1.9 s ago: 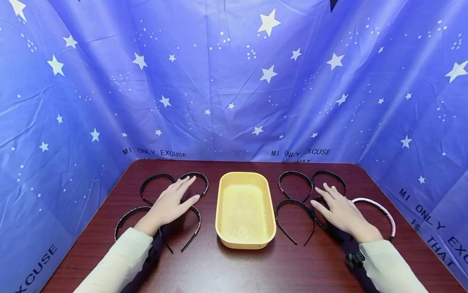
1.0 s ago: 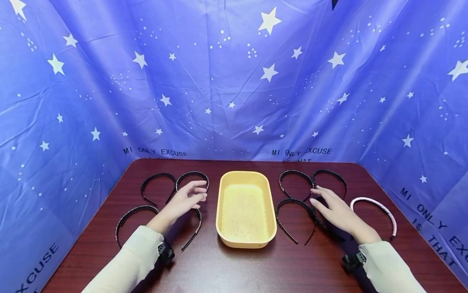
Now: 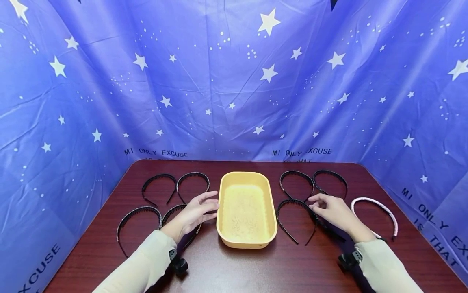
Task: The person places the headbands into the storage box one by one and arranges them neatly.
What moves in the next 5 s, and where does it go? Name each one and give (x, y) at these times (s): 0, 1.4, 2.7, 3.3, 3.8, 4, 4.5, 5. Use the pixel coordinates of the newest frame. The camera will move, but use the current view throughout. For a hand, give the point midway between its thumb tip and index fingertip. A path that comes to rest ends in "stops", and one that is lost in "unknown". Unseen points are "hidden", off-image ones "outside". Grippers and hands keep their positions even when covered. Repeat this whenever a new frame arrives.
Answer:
black toothed headband: (292, 200) (293, 200) (292, 188) (281, 182) (267, 180) (262, 180) (252, 181) (247, 185)
right hand: (314, 205) (313, 206) (312, 194) (302, 190) (289, 189) (284, 188) (272, 187) (265, 189)

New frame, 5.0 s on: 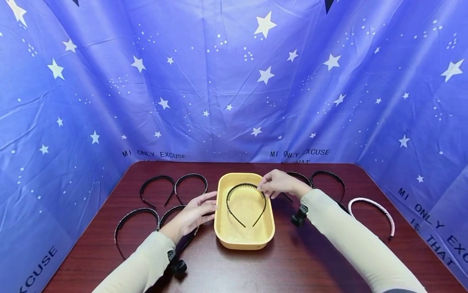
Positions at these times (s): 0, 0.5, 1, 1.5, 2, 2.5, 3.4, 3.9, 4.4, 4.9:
black toothed headband: (244, 186) (241, 189) (240, 190) (240, 191) (240, 192) (240, 196) stops
right hand: (263, 190) (257, 194) (256, 196) (256, 197) (256, 197) (255, 195) (268, 189) (287, 189) (311, 191) (332, 197)

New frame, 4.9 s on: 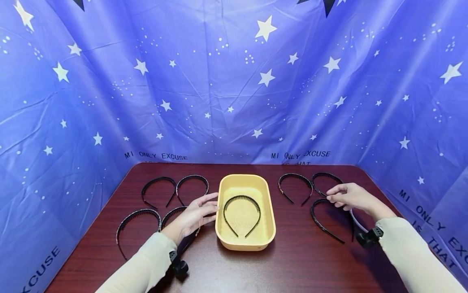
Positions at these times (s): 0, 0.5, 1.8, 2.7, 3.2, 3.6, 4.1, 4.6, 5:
black toothed headband: (325, 200) (325, 200) (325, 199) (326, 198) (325, 199) (324, 194) (316, 190) (306, 185) (298, 180)
right hand: (333, 198) (345, 202) (345, 206) (347, 204) (348, 205) (344, 201) (337, 197) (327, 191) (317, 187)

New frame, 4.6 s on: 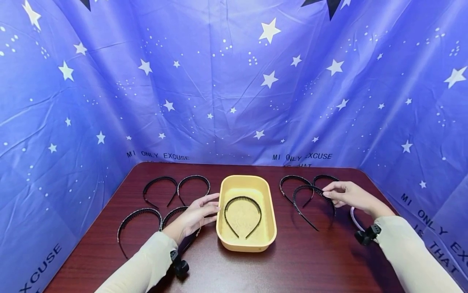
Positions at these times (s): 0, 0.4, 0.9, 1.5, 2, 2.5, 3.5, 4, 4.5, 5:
black toothed headband: (308, 186) (300, 182) (287, 178) (271, 180) (259, 183) (250, 186) (243, 191) stops
right hand: (329, 194) (318, 189) (305, 186) (289, 187) (279, 189) (270, 193) (261, 197) stops

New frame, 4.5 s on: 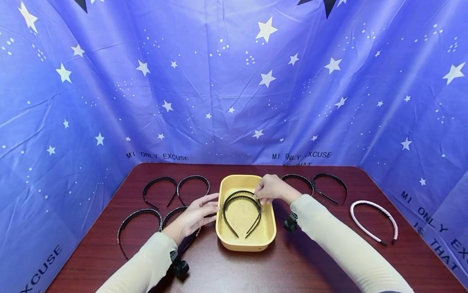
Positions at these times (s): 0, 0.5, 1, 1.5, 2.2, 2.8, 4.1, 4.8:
right hand: (258, 198) (258, 198) (258, 197) (261, 193) (272, 188) (291, 184) (344, 191) (366, 197)

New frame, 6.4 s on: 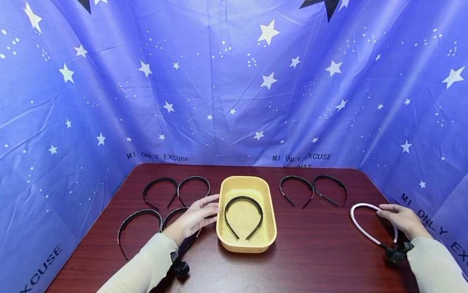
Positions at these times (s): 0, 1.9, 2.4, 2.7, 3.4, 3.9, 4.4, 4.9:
pale pink headband: (368, 205) (358, 199) (347, 195) (339, 191) (325, 187) (312, 181) (299, 177) (285, 176)
right hand: (385, 210) (376, 210) (365, 204) (357, 200) (342, 192) (329, 186) (315, 183) (303, 184)

